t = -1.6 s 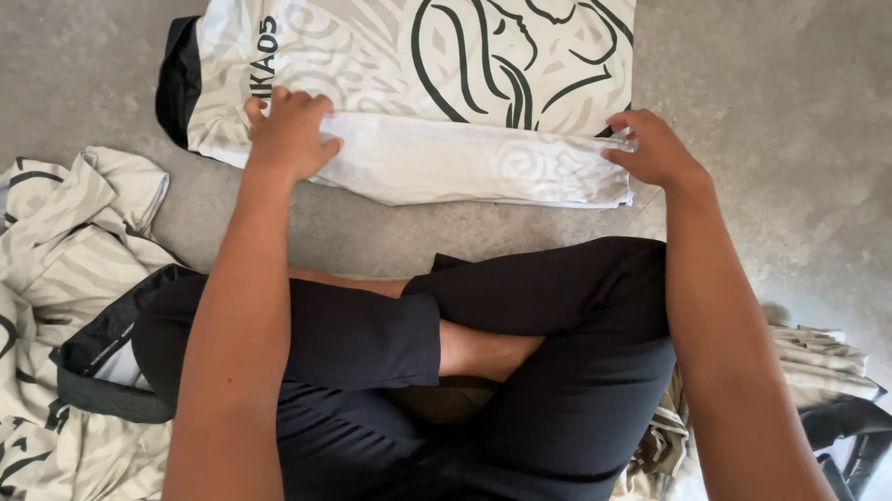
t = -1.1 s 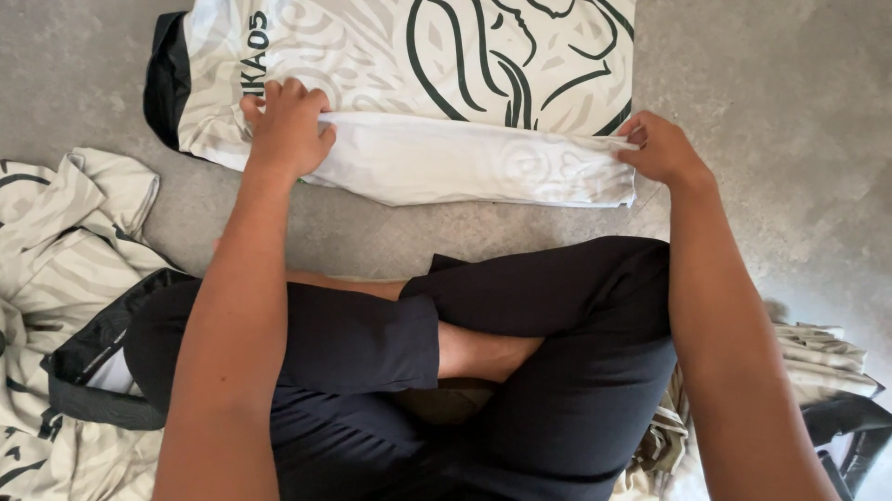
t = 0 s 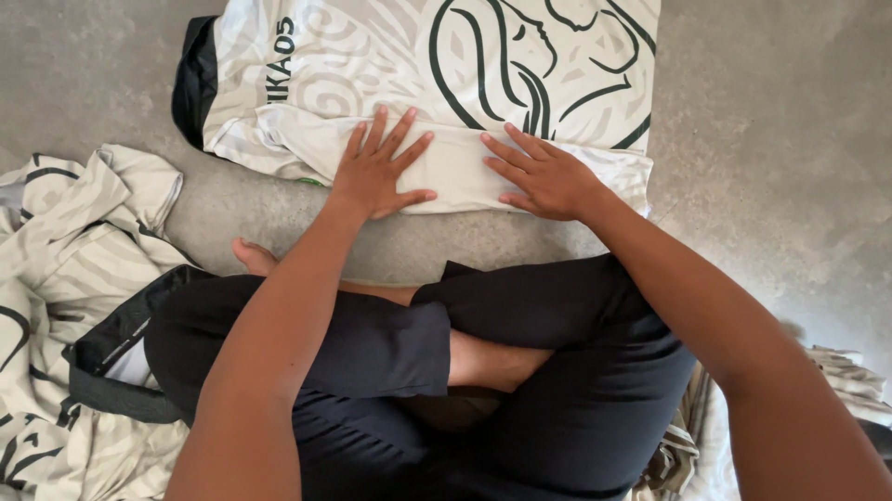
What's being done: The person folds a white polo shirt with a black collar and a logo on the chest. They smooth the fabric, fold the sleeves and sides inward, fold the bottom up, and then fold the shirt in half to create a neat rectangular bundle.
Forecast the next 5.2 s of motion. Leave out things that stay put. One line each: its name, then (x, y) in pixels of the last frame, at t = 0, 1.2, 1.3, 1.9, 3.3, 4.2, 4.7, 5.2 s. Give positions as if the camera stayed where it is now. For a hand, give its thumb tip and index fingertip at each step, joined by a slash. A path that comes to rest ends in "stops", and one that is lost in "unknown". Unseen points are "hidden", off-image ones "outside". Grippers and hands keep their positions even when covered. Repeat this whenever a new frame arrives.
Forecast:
white patterned polo shirt with black collar: (429, 95) (427, 70) (428, 66) (422, 48) (417, 50) (423, 52) (429, 56) (435, 55)
left hand: (438, 197)/(430, 137) (381, 106)/(337, 51) (382, 98)/(342, 45) (446, 159)/(407, 98) (451, 160)/(407, 101) (456, 159)/(408, 95) (446, 155)/(409, 100) (328, 127)/(302, 96)
right hand: (501, 198)/(489, 160) (518, 110)/(535, 31) (518, 103)/(535, 24) (470, 191)/(463, 140) (594, 118)/(623, 83) (595, 110)/(620, 72) (488, 171)/(485, 119) (487, 172)/(485, 119)

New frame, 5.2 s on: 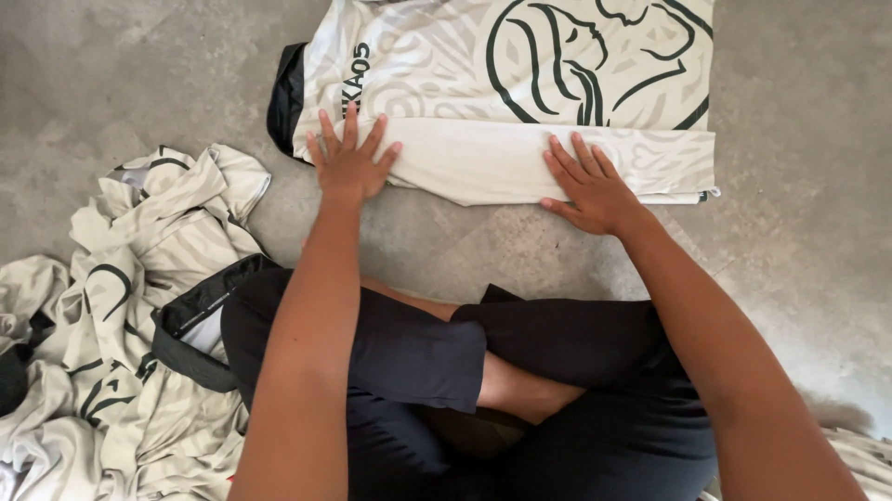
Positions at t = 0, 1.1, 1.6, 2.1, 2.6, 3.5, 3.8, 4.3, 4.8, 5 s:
white patterned polo shirt with black collar: (505, 95) (503, 94) (507, 152) (505, 183) (513, 177) (505, 188) (505, 197) (495, 207) (503, 202) (504, 205)
left hand: (399, 148)/(381, 120) (416, 179)/(419, 174) (422, 242)/(426, 241) (444, 275)/(426, 254) (372, 107)/(362, 85) (355, 96)/(353, 105) (349, 161)/(342, 158) (374, 191)/(358, 193) (337, 153)/(313, 139) (341, 168)/(328, 162)
right hand: (539, 205)/(544, 156) (588, 202)/(590, 194) (592, 264)/(593, 251) (587, 282)/(597, 280) (636, 137)/(638, 124) (683, 130)/(696, 122) (675, 172)/(691, 168) (650, 205)/(673, 198) (692, 187)/(718, 183) (697, 188)/(702, 195)

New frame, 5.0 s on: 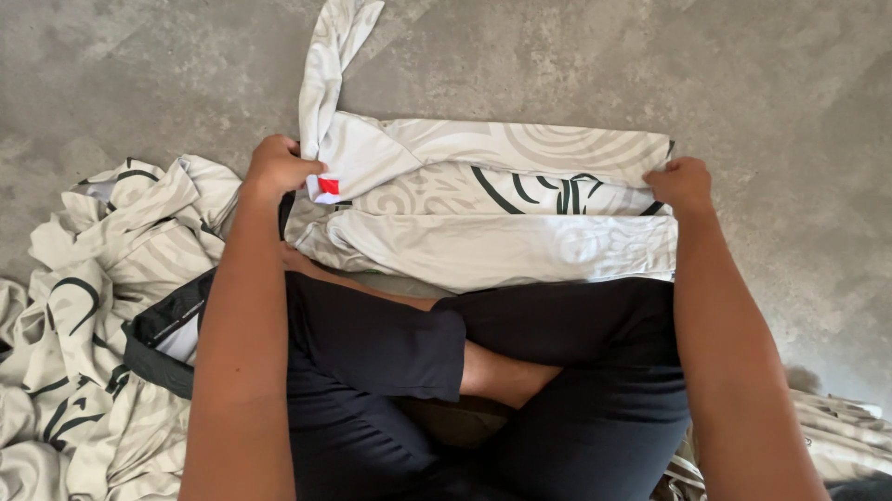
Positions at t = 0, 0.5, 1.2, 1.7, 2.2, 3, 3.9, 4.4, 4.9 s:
left hand: (322, 170)/(309, 165) (333, 200)/(310, 183) (344, 177)/(314, 170) (352, 175)/(316, 170) (333, 204)/(296, 178) (372, 201)/(365, 198) (409, 184)/(407, 149) (408, 181)/(407, 150) (345, 126)/(320, 111)
right hand: (654, 177)/(659, 183) (660, 179)/(681, 158) (665, 135)/(685, 128) (675, 138)/(682, 122) (667, 137)/(682, 122) (663, 176)/(671, 180) (507, 204)/(509, 157) (633, 165)/(676, 146) (607, 151)/(641, 133)

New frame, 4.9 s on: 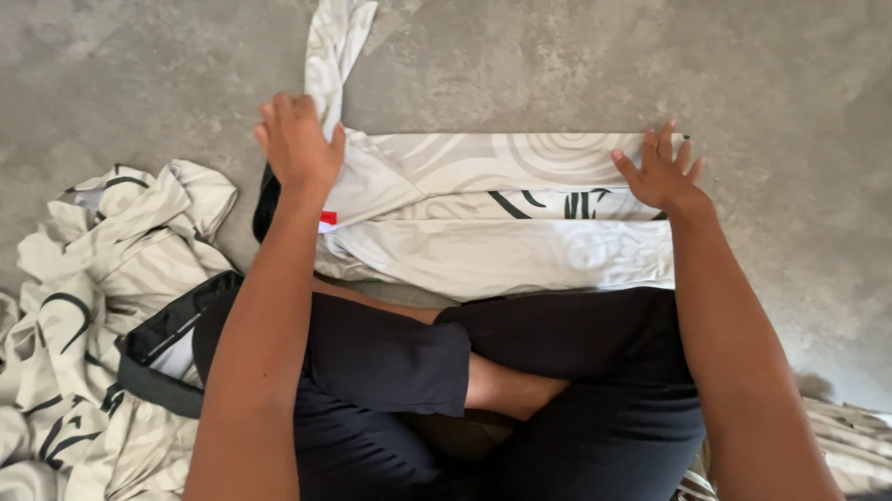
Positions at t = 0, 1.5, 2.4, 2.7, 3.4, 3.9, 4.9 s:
left hand: (338, 131)/(311, 116) (368, 182)/(395, 160) (319, 156)/(332, 153) (323, 163)/(331, 156) (411, 206)/(421, 199) (418, 239)/(414, 217) (347, 149)/(353, 152)
right hand: (615, 155)/(651, 135) (537, 237)/(538, 222) (620, 205)/(637, 206) (624, 210)/(631, 204) (599, 222)/(598, 232) (590, 219)/(606, 227) (674, 155)/(703, 139)

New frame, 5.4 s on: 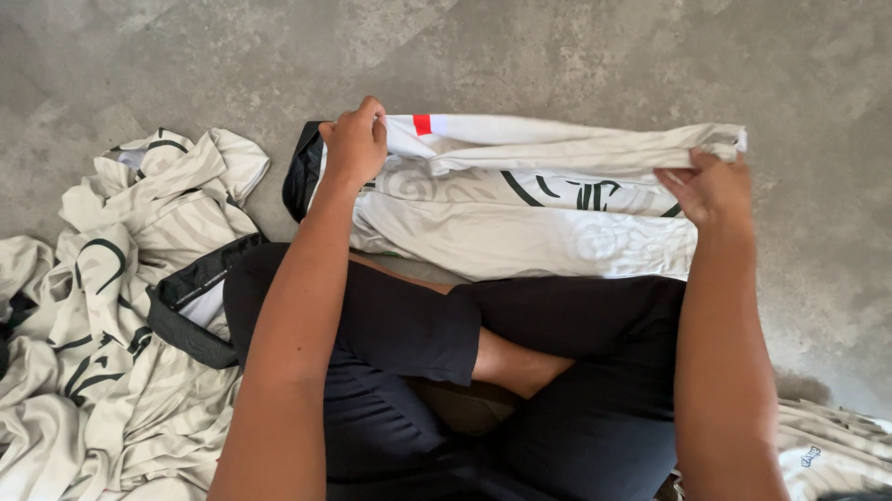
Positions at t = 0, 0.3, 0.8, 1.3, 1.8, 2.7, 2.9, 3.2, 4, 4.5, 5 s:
left hand: (375, 122)/(381, 125) (375, 123)/(382, 125) (378, 126)/(381, 133) (382, 151)/(373, 137) (366, 138)/(366, 134) (368, 132)/(369, 130) (364, 124)/(368, 127) (358, 123)/(364, 129) (358, 142)/(354, 133) (361, 137)/(361, 130) (363, 138)/(362, 131)
right hand: (689, 156)/(730, 149) (697, 150)/(699, 133) (672, 159)/(708, 142) (506, 223)/(499, 194) (520, 208)/(520, 193) (455, 219)/(454, 200) (457, 219)/(465, 206) (460, 234)/(477, 238) (680, 162)/(685, 179) (643, 173)/(648, 163) (675, 183)/(682, 181)

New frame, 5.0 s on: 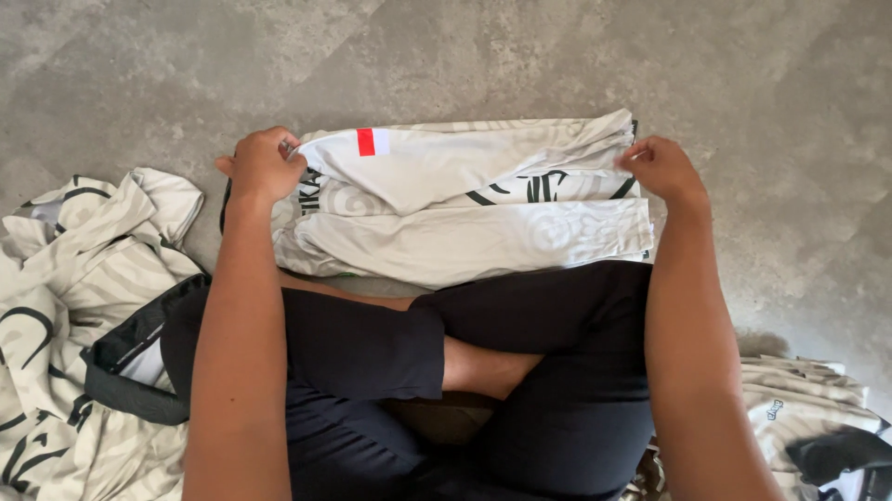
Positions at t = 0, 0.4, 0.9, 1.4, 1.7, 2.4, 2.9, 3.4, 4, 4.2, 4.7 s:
left hand: (301, 159)/(299, 151) (301, 159)/(301, 152) (297, 151)/(301, 151) (293, 139)/(301, 137) (308, 150)/(306, 143) (297, 130)/(301, 129) (312, 124)/(307, 118) (296, 147)/(291, 125) (277, 134)/(283, 129) (306, 129)/(294, 113) (295, 123)/(298, 120)
right hand: (621, 164)/(627, 161) (627, 138)/(638, 127) (657, 109)/(654, 114) (685, 137)/(689, 122) (639, 154)/(641, 156) (630, 146)/(640, 143) (645, 122)/(653, 116) (633, 143)/(643, 115) (641, 130)/(652, 114) (629, 134)/(649, 127) (635, 135)/(661, 115)

